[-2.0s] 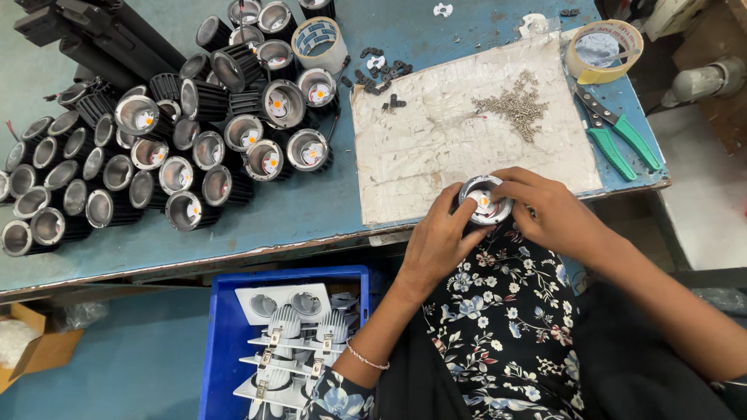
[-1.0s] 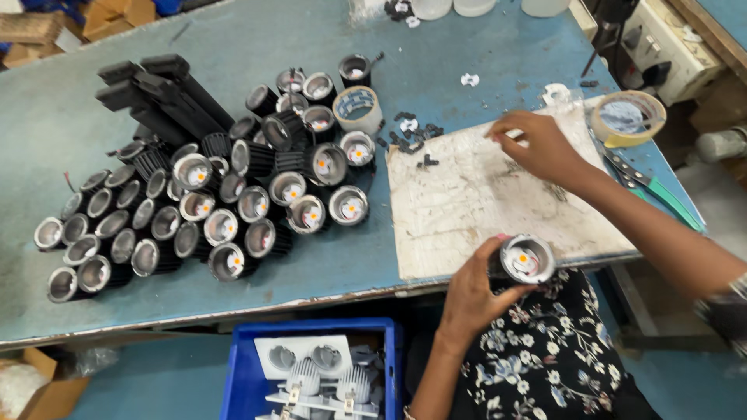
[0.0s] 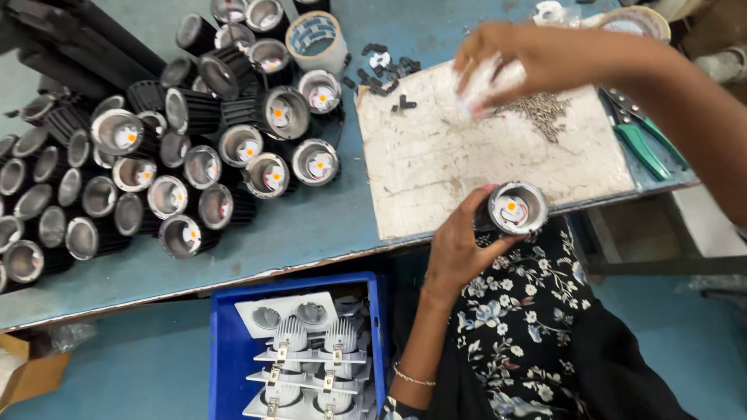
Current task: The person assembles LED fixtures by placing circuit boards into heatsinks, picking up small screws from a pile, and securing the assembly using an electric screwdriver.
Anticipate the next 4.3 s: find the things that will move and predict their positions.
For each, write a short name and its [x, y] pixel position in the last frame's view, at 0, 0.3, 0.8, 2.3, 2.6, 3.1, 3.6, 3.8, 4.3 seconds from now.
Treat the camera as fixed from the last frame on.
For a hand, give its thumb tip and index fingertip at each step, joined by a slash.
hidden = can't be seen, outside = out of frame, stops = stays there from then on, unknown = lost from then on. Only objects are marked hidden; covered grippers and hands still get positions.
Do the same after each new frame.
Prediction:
black cylindrical LED heatsink: [514, 209] [514, 207] [509, 210] [503, 202] [471, 205] [462, 204] [462, 206] [468, 205] [478, 207]
white plastic LED chip holder: [476, 91] [515, 210] [510, 209] [511, 201] [475, 205] [467, 203] [468, 203] [474, 204] [485, 205]
left hand: [521, 241]/[485, 187] [520, 239]/[484, 186] [518, 238]/[494, 192] [511, 228]/[509, 195] [486, 219]/[479, 194] [471, 224]/[478, 207] [471, 228]/[479, 212] [474, 232]/[485, 215] [488, 235]/[486, 204]
right hand: [485, 108]/[473, 90] [520, 228]/[512, 200] [517, 212]/[511, 195] [544, 150]/[545, 148] [541, 153]/[542, 151] [543, 157]/[541, 158] stops

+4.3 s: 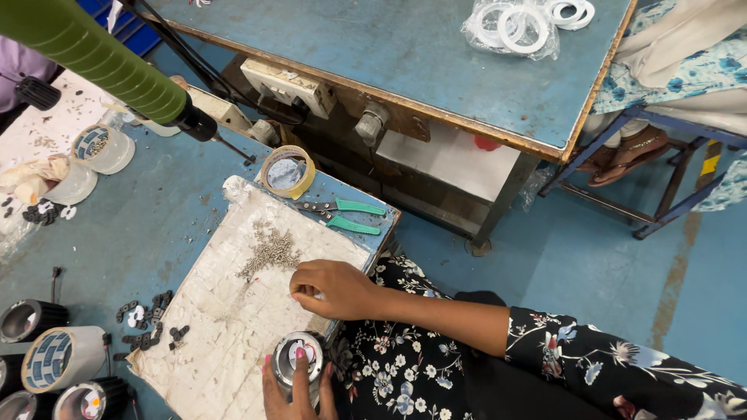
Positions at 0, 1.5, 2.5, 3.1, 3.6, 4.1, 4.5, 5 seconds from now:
white plastic LED chip holder: [301, 355] [301, 350] [299, 352] [299, 366] stops
left hand: [329, 370]/[301, 353] [330, 359]/[302, 345] [326, 366]/[294, 351] [321, 386]/[288, 364] [322, 388]/[291, 366] [318, 388]/[283, 366] [319, 388]/[288, 367] [322, 387]/[294, 367]

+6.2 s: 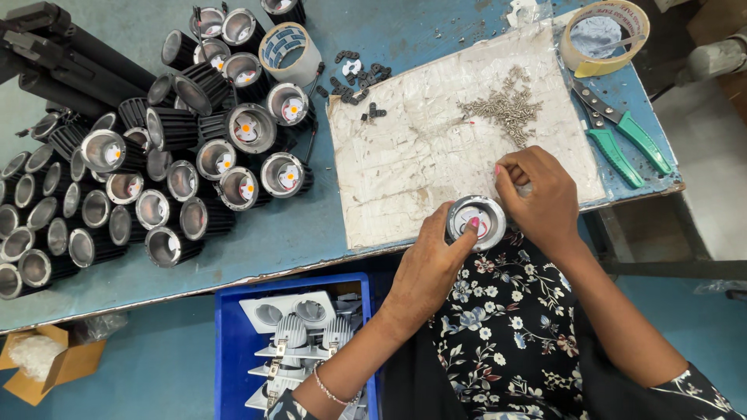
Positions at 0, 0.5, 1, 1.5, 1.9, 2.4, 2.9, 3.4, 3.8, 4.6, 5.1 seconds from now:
green electric screwdriver: hidden hidden hidden hidden outside outside outside outside [599, 68] [546, 112] [521, 131]
small silver screw: hidden hidden [379, 128] [388, 121] outside outside hidden hidden hidden hidden hidden
left hand: [465, 247]/[473, 224] [469, 249]/[472, 226] [472, 247]/[478, 226] [480, 249]/[475, 227] [480, 247]/[477, 219] [480, 248]/[476, 218] [482, 248]/[477, 219] [481, 249]/[476, 224] [476, 246]/[472, 222] [467, 242]/[475, 216] [472, 239]/[475, 217]
right hand: [499, 169]/[502, 167] [499, 160]/[503, 155] [387, 132]/[380, 125] [387, 125]/[396, 121] outside outside [615, 1]/[633, 5] outside [672, 20]/[597, 39] [623, 80]/[566, 96] [569, 139]/[530, 106]

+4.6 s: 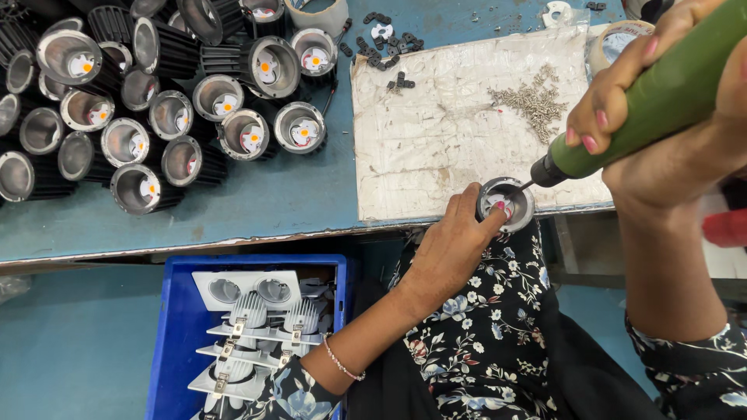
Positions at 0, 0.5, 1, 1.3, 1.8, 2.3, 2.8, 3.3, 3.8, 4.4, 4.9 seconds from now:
black cylindrical LED heatsink: [504, 205] [504, 205] [503, 204] [514, 179] [514, 177] [514, 177] [514, 177] [514, 177] [514, 177] [514, 177] [506, 167]
white plastic LED chip holder: [498, 207] [499, 206] [501, 210] [515, 186] [515, 179] [515, 179] [515, 179] [515, 179] [515, 179] [515, 179] [506, 168]
green electric screwdriver: [654, 99] [652, 106] [708, 88] [738, 75] [732, 158] outside outside outside outside outside outside
small silver screw: hidden hidden hidden hidden hidden hidden [418, 175] [514, 246] [522, 242] [538, 249] hidden
left hand: [485, 233]/[499, 208] [489, 231]/[497, 209] [494, 231]/[497, 207] [510, 210]/[505, 184] [412, 140]/[397, 116] [392, 132]/[390, 128] [410, 176]/[425, 194] [500, 243]/[507, 237] [522, 251]/[511, 241] [540, 257]/[531, 246] [499, 193]/[487, 83]
right hand: outside/[651, 95] [721, 116]/[628, 93] outside/[678, 72] outside outside outside outside outside outside outside outside

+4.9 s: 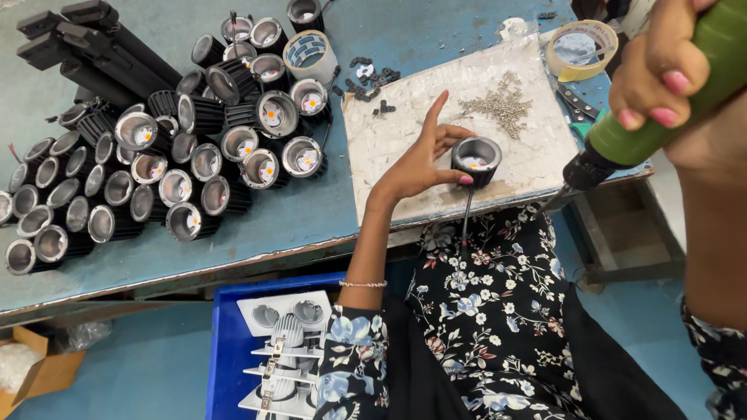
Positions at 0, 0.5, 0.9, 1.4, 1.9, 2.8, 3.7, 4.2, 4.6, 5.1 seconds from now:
black cylindrical LED heatsink: [475, 161] [434, 154] [463, 196] [457, 196] stops
white plastic LED chip holder: [474, 162] [436, 157] [459, 196] stops
green electric screwdriver: [671, 99] [683, 107] [648, 120] [552, 73] [551, 75] [505, 69] [498, 63] [505, 63] [502, 63] [527, 61]
left hand: [472, 184]/[448, 95] [473, 164]/[414, 141] [480, 212]/[441, 176] [473, 219]/[455, 191] [475, 216]/[452, 195] [472, 218]/[458, 197] [474, 218]/[460, 196] [476, 219]/[460, 197] [475, 219]/[461, 196] [475, 216]/[455, 184]
right hand: [720, 31]/[696, 52] [688, 74]/[720, 42] [722, 64]/[694, 69] [603, 67]/[542, 64] [616, 60]/[546, 68] [506, 71]/[496, 69] [472, 70]/[471, 79] [484, 72]/[480, 77] [476, 83]/[472, 92] [557, 15]/[517, 46]

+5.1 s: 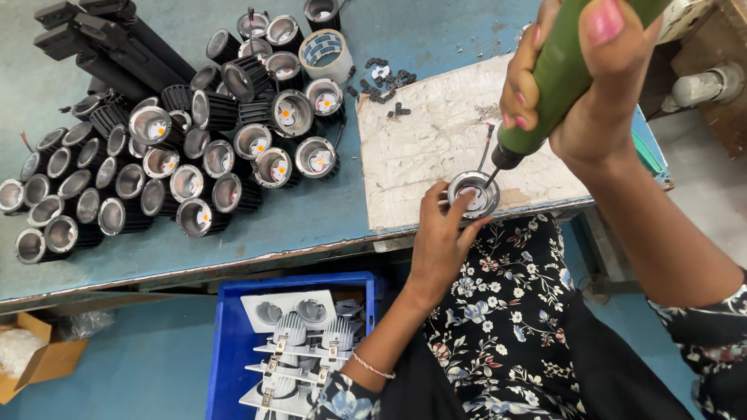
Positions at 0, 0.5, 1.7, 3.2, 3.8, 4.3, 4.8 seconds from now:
black cylindrical LED heatsink: [473, 196] [476, 206] [465, 206] [474, 206] [504, 208] [489, 219] [494, 218]
white plastic LED chip holder: [472, 198] [474, 204] hidden [473, 202] [504, 204] [492, 213] [493, 212]
green electric screwdriver: [560, 70] [573, 77] [544, 95] hidden hidden hidden [536, 12]
left hand: [487, 222]/[468, 189] [491, 226]/[475, 177] [487, 222]/[462, 178] [493, 226]/[475, 176] [506, 222]/[490, 171] [480, 211]/[485, 184] [476, 213]/[478, 184]
right hand: [600, 25]/[549, 54] [581, 86]/[540, 88] [517, 174]/[467, 140] unknown

